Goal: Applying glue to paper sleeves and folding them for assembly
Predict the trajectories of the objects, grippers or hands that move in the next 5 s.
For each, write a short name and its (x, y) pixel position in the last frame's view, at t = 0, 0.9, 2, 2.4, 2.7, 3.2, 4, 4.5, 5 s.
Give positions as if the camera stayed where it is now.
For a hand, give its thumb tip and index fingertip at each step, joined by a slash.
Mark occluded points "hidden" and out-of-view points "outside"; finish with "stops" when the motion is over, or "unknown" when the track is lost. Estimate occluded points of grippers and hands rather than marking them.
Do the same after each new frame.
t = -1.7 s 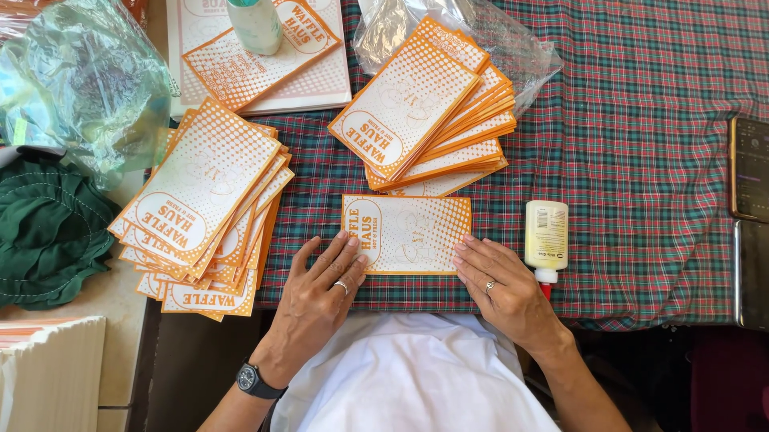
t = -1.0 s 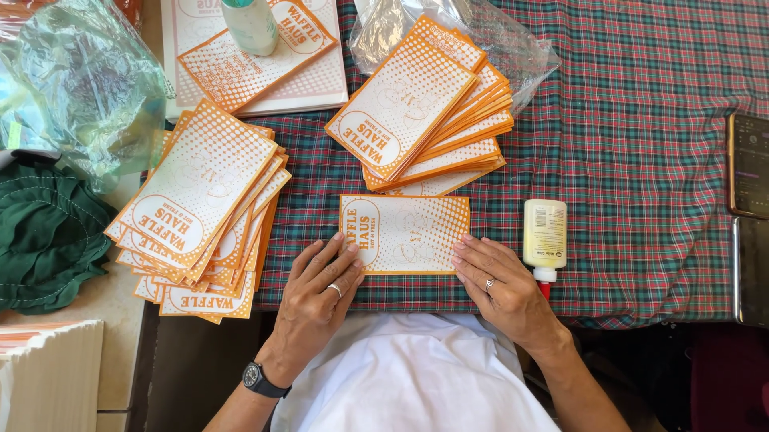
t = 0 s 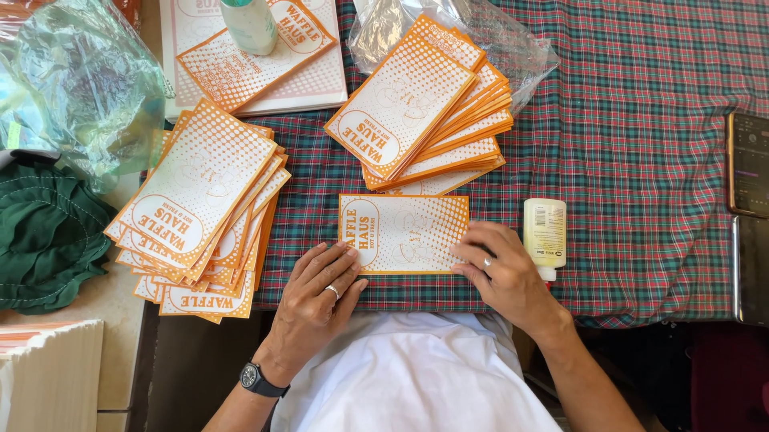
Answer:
orange and white paper sleeve: (404, 234) (402, 238) (402, 234) (405, 236) (396, 283) (191, 168) (199, 178) stops
orange and white paper sleeve: (400, 104) (400, 104) (400, 104) (400, 104) (384, 133) (415, 239) (426, 232) (421, 232) (417, 224)
left hand: (365, 280)/(362, 266) (449, 234)/(447, 230) (414, 272)/(345, 195) (439, 324)/(425, 229) (392, 315)/(408, 282) (164, 216)/(175, 186) (401, 281)/(406, 267) (390, 251)/(393, 240) (424, 264)/(426, 257)
right hand: (456, 266)/(456, 246) (458, 271)/(459, 207) (453, 267)/(456, 203) (439, 155)/(405, 125) (431, 145)/(399, 134) (439, 274)/(430, 261) (523, 254)/(501, 233) (493, 263)/(448, 227) (550, 228)/(579, 200)

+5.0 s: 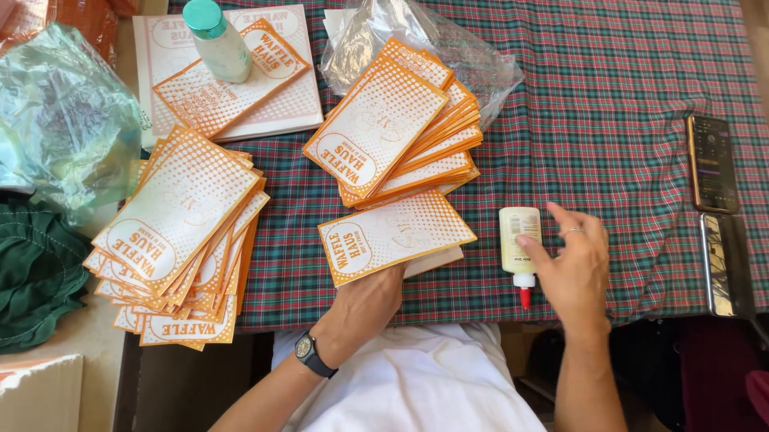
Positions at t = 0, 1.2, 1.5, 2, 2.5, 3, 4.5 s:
orange and white paper sleeve: (395, 239) (391, 243) (390, 244) (388, 242) (383, 220) (392, 247) (384, 248)
glue bottle with red tip: (520, 242) (496, 201) (510, 243) (497, 264) (388, 284) (541, 234) (534, 236)
left hand: (405, 277)/(407, 271) (436, 271)/(416, 210) (438, 270)/(415, 212) (421, 252)/(414, 224) (401, 216)/(409, 234) (421, 329)/(413, 329) (332, 253)/(335, 226)
right hand: (523, 237)/(548, 208) (500, 208)/(520, 189) (511, 249)/(526, 227) (499, 274)/(517, 252) (393, 295)/(406, 269) (546, 218)/(562, 200) (429, 279)/(413, 269)

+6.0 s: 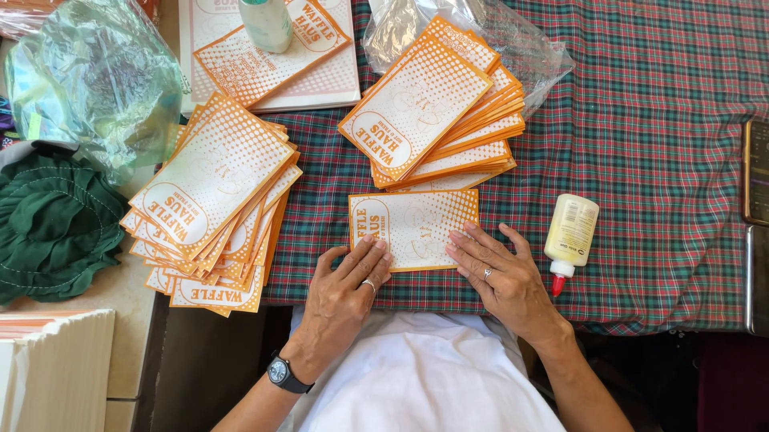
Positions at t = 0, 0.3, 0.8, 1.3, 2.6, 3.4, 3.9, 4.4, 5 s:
orange and white paper sleeve: (415, 230) (415, 232) (416, 232) (422, 248) (421, 247) (413, 244) (415, 245) (420, 248) (408, 291)
left hand: (385, 275)/(392, 256) (384, 275)/(392, 257) (389, 274)/(391, 261) (373, 284)/(384, 269) (372, 277)/(379, 256) (458, 269)/(459, 244) (366, 223)/(366, 195) (409, 265)/(357, 191) (398, 308)/(414, 281)
right hand: (462, 266)/(448, 250) (471, 272)/(463, 250) (482, 267)/(480, 264) (467, 300)/(462, 289) (460, 292)/(462, 283) (459, 293)/(468, 225) (454, 293)/(469, 225) (488, 293)/(490, 231) (457, 154)/(414, 114)

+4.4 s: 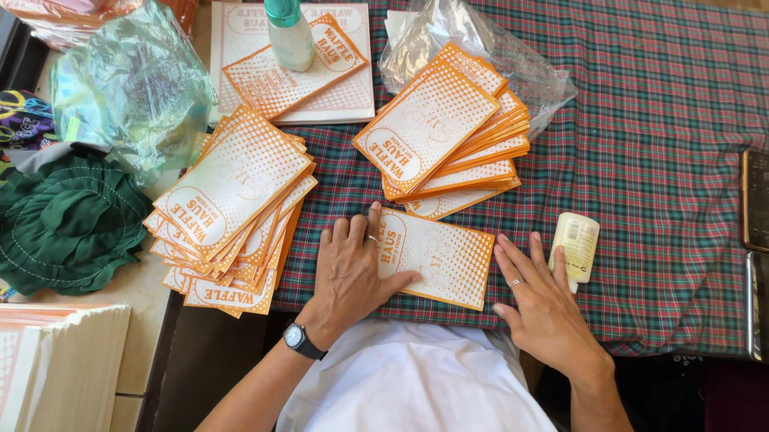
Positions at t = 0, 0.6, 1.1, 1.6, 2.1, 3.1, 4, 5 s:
orange and white paper sleeve: (430, 258) (418, 298) (225, 179) (230, 188) stops
orange and white paper sleeve: (427, 126) (427, 121) (444, 261) (445, 267) (448, 266) (484, 241) stops
left hand: (419, 275)/(373, 201) (407, 315)/(424, 289) (257, 209)/(228, 184) (433, 307)/(433, 274) (414, 257)/(411, 260) (443, 283)/(451, 279) (441, 272)/(426, 274) (439, 292)/(434, 265)
right hand: (495, 306)/(499, 244) (468, 170)/(429, 132) (441, 289)/(436, 268) (523, 285)/(509, 257) (514, 293)/(488, 290) (463, 315)/(460, 283) (447, 325)/(445, 292) (453, 322)/(447, 295)

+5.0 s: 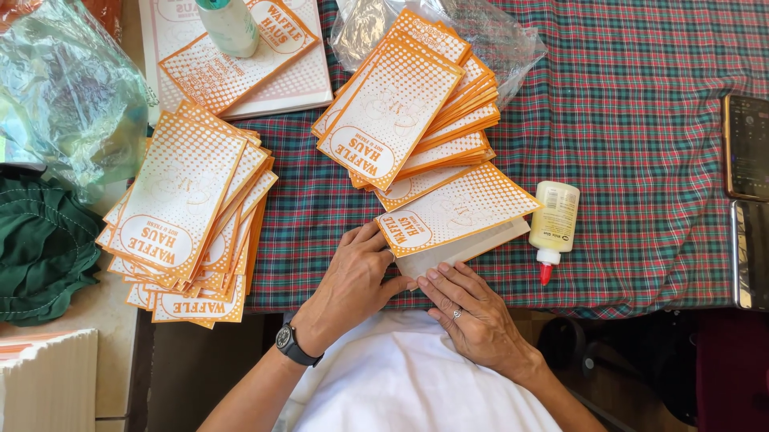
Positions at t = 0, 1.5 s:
right hand: (431, 309)/(421, 282) (449, 304)/(453, 267)

